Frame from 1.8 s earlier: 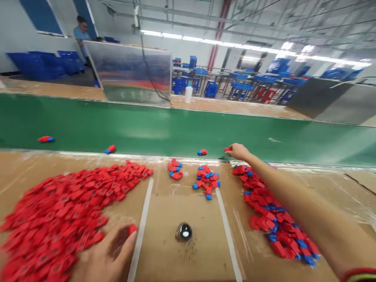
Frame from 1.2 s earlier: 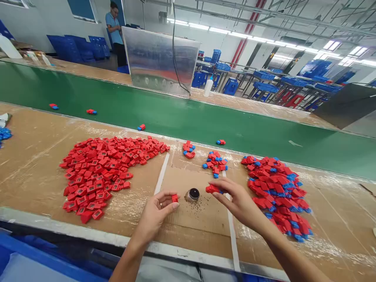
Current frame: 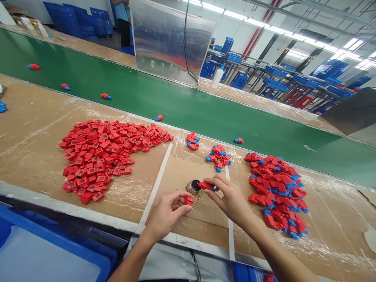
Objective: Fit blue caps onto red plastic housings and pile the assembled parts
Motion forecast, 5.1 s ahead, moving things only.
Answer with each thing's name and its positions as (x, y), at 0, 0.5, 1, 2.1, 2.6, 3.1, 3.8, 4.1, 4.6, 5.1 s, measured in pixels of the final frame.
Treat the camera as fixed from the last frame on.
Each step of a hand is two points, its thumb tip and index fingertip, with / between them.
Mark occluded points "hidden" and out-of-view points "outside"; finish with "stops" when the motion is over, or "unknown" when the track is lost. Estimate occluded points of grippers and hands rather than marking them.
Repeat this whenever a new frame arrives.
red housing with blue cap: (206, 186) (206, 187) (198, 200) (299, 163) hidden hidden hidden hidden hidden hidden
red housing with blue cap: (239, 141) (239, 141) (239, 141) (239, 141) (273, 124) (287, 121) (220, 183) (212, 184) (208, 187) (201, 188)
red plastic housing: hidden hidden hidden hidden hidden (135, 161) (141, 163) (165, 180) (185, 198) (187, 200)
right hand: (206, 189)/(204, 184) (206, 191)/(204, 185) (198, 204)/(194, 196) (297, 160)/(292, 161) (258, 137)/(261, 136) (266, 140)/(269, 139) (214, 186)/(207, 181) (210, 186)/(204, 180) (208, 188)/(201, 182) (207, 188)/(199, 182)

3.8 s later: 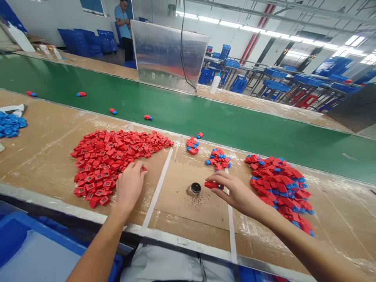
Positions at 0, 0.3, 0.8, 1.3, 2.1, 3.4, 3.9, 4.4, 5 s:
red housing with blue cap: (211, 184) (207, 186) (205, 187) (202, 188) (194, 205) (251, 182) (287, 152) (280, 152) (263, 151)
red plastic housing: (143, 168) (165, 183) (185, 201) (187, 202) (188, 209) (236, 184) hidden hidden hidden
red housing with blue cap: (200, 135) (200, 135) (200, 135) (200, 135) (200, 135) (200, 135) (200, 135) (238, 125) (223, 169)
red plastic housing: hidden hidden hidden hidden hidden (129, 161) (129, 161) (141, 181) (161, 193)
left hand: (144, 171)/(144, 168) (168, 187)/(169, 183) (188, 206)/(189, 201) (190, 208)/(191, 202) (190, 214)/(197, 206) unknown
right hand: (212, 188)/(205, 184) (208, 189)/(203, 183) (206, 190)/(200, 185) (205, 190)/(198, 185) (198, 209)/(193, 202) (248, 185)/(244, 180) (281, 148)/(282, 147) (235, 142)/(238, 140) (221, 176)/(220, 172)

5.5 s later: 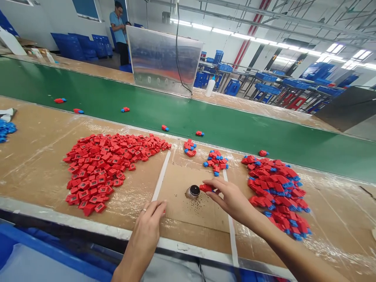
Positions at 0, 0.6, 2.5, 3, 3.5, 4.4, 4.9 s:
red housing with blue cap: (263, 153) (263, 153) (263, 153) (263, 153) (306, 139) (314, 213) (314, 213)
red housing with blue cap: (207, 188) (204, 188) (208, 199) hidden hidden hidden hidden
red plastic housing: (167, 202) (177, 209) (206, 201) hidden hidden hidden hidden
red housing with blue cap: (200, 133) (200, 133) (200, 133) (200, 133) (200, 133) (270, 130) hidden
left hand: (159, 211)/(169, 203) (181, 216)/(182, 210) (190, 222)/(188, 205) unknown
right hand: (208, 191)/(203, 185) (205, 190)/(198, 185) (227, 199)/(219, 194) (302, 174)/(296, 174) (289, 151)/(291, 149) (323, 211)/(327, 205) (217, 173)/(226, 153)

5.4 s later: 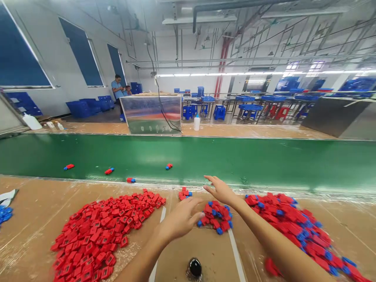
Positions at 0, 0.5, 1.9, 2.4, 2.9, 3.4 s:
red housing with blue cap: (169, 166) (172, 173) outside outside outside outside
left hand: (204, 216)/(207, 203) outside outside/(182, 281) outside outside outside
right hand: (205, 187)/(203, 177) (173, 174)/(175, 171) outside/(217, 267) (212, 279)/(207, 268) (212, 281)/(207, 270) (213, 281)/(208, 271)

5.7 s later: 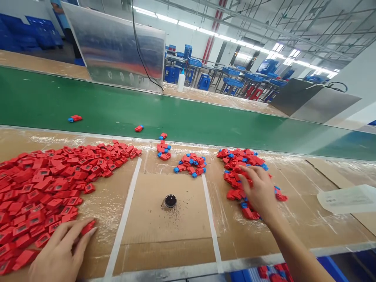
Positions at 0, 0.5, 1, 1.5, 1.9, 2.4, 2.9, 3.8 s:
red plastic housing: (89, 227) (107, 234) (117, 229) (127, 225) (132, 227) (151, 238) (153, 240) (151, 246)
red housing with blue cap: hidden (200, 174) (202, 176) (216, 161) (219, 157) (182, 201) (179, 203) (165, 237)
left hand: (93, 233)/(94, 222) (116, 232)/(114, 235) (123, 224)/(125, 220) (134, 223)/(136, 221) (137, 226)/(133, 225) (158, 237)/(158, 230) (159, 243)/(160, 235) (160, 248)/(164, 239)
right hand: (237, 175)/(233, 168) (202, 175)/(198, 173) (201, 178)/(200, 176) (212, 162)/(211, 163) (213, 162)/(214, 163) (182, 205)/(180, 199) (179, 206)/(176, 203) (166, 245)/(161, 241)

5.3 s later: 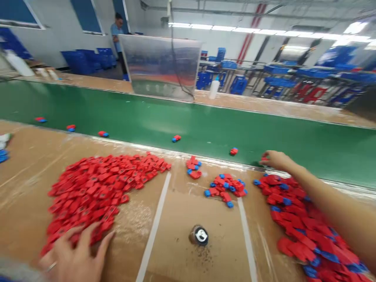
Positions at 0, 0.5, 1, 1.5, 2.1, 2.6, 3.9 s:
red housing with blue cap: (264, 160) (284, 248) outside outside outside hidden outside
red plastic housing: hidden (107, 241) (176, 277) (191, 280) outside outside hidden
left hand: (105, 231)/(98, 226) (108, 244)/(109, 232) outside/(188, 267) outside/(200, 271) outside/(205, 278) outside unknown
right hand: (259, 162)/(262, 160) (272, 223)/(265, 210) (226, 254)/(217, 237) (217, 248)/(208, 237) (218, 258)/(208, 245) outside (359, 229)/(342, 218)

